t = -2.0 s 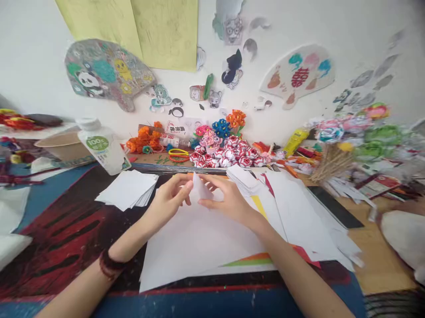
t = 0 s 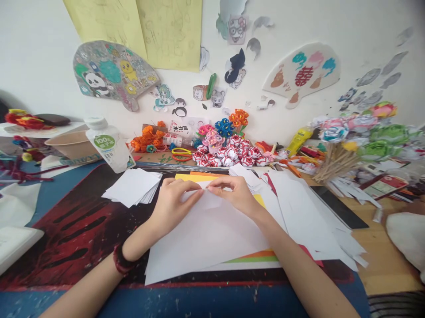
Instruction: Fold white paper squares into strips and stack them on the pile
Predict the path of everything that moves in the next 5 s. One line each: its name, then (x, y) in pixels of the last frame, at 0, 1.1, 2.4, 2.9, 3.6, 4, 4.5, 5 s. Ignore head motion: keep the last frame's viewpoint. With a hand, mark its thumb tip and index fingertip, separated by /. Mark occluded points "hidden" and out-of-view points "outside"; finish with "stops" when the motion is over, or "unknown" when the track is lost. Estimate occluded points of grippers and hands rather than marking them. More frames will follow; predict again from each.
white paper square: (207, 190) (210, 207) (206, 204) (211, 219) (205, 205) (209, 217) (195, 197) (202, 176)
left hand: (201, 191)/(200, 193) (203, 192)/(199, 200) (196, 186)/(194, 193) (207, 195)/(210, 198) (197, 189)/(197, 194) (202, 194)/(202, 200) (184, 178)/(183, 182) (205, 195)/(207, 191)
right hand: (210, 188)/(208, 188) (211, 200)/(212, 206) (213, 184)/(206, 193) (207, 206)/(194, 178) (208, 201)/(207, 202) (211, 203)/(212, 208) (219, 199)/(222, 203) (208, 188)/(196, 191)

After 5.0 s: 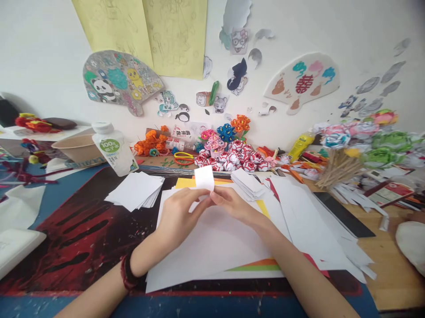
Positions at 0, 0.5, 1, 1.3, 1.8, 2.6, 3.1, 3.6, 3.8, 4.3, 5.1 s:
white paper square: (205, 180) (214, 205) (212, 214) (217, 203) (219, 196) (213, 194) (209, 202) (208, 218) (208, 221) (208, 230) (211, 224)
left hand: (208, 200)/(209, 195) (203, 199)/(204, 200) (203, 205)/(198, 214) (203, 207)/(197, 216) (200, 192)/(201, 194) (213, 208)/(211, 185) (206, 194)/(210, 192) (210, 197)/(209, 201) (211, 199)/(208, 202) (210, 200)/(210, 205) (210, 197)/(209, 201)
right hand: (211, 193)/(199, 196) (210, 204)/(212, 210) (211, 197)/(225, 205) (219, 187)/(229, 197) (223, 182)/(228, 191) (214, 191)/(219, 195) (218, 188)/(215, 190) (215, 198)/(213, 198) (213, 200)/(213, 203) (212, 202)/(210, 206) (213, 199)/(210, 202)

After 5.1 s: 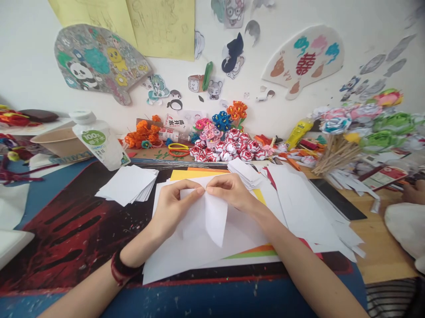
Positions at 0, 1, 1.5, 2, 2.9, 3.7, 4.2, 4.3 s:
white paper square: (207, 216) (205, 202) (206, 202) (212, 197) (208, 183) (216, 179) (207, 179) (209, 182)
left hand: (204, 189)/(204, 193) (197, 186)/(192, 198) (198, 188)/(193, 199) (193, 183)/(193, 189) (199, 186)/(196, 192) (194, 182)/(192, 193) (199, 188)/(198, 193) (199, 190)/(197, 193)
right hand: (207, 190)/(205, 194) (211, 190)/(216, 192) (211, 190)/(217, 193) (212, 185)/(212, 186) (213, 187)/(209, 181) (213, 183)/(212, 184) unknown

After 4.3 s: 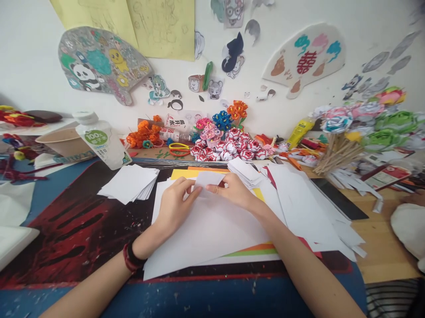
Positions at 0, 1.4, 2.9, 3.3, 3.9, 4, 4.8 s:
white paper square: (209, 180) (246, 166) (236, 168) (244, 169) stops
white paper square: (129, 182) (129, 182) (127, 172) (187, 180) (200, 191) (199, 192) (197, 192)
left hand: (198, 188)/(197, 192) (157, 167)/(157, 168) (149, 173)/(147, 181) (171, 165)/(174, 163) (203, 183)/(203, 181) (204, 184)/(200, 184) (198, 184)/(198, 187)
right hand: (205, 188)/(210, 191) (255, 169)/(253, 169) (239, 178)/(244, 165) (212, 181)/(211, 162) (206, 186)/(203, 188) (205, 193)/(199, 191) (205, 188)/(208, 195)

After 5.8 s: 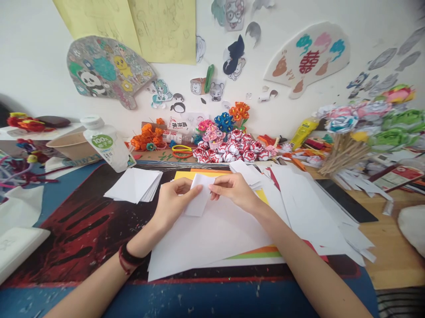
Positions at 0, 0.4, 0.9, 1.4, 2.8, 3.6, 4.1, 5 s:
white paper square: (200, 194) (200, 194) (200, 202) (201, 204) (204, 203) (206, 196) (210, 189) (215, 178)
left hand: (202, 187)/(200, 190) (202, 187)/(201, 190) (196, 182)/(196, 184) (194, 180)/(194, 184) (196, 182)/(195, 191) (198, 184)/(198, 192) (200, 186)/(198, 197) (199, 185)/(194, 199)
right hand: (211, 187)/(211, 195) (208, 189)/(210, 195) (208, 193)/(211, 199) (207, 195)/(211, 202) (211, 192)/(215, 198) (214, 185)/(217, 192) (217, 180)/(218, 185) (224, 171)/(226, 178)

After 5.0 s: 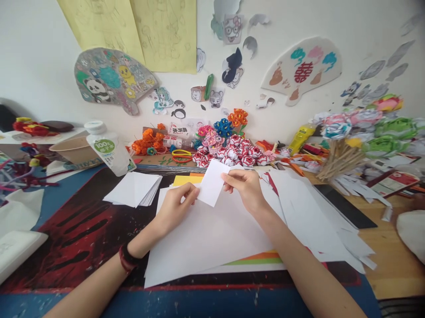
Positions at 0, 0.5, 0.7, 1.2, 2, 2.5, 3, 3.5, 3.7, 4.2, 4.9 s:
white paper square: (213, 183) (215, 197) (212, 205) (206, 215) (214, 190) (214, 213) (212, 210) (185, 181) (196, 186) (208, 199) (205, 223)
left hand: (198, 189)/(193, 203) (201, 196)/(197, 205) (203, 197)/(203, 204) (200, 201)/(197, 208) (195, 185)/(198, 200) (202, 195)/(201, 204) (200, 194)/(197, 205) (172, 173)/(173, 178) (194, 186)/(197, 189) (199, 194)/(200, 195) (201, 206)/(198, 215)
right hand: (222, 175)/(224, 183) (218, 182)/(224, 187) (212, 189)/(216, 192) (207, 194)/(209, 199) (221, 176)/(224, 181) (211, 201)/(211, 205) (217, 202)/(218, 207) (220, 187)/(219, 191) (208, 189)/(198, 182) (207, 194)/(203, 198) (205, 201)/(208, 206)

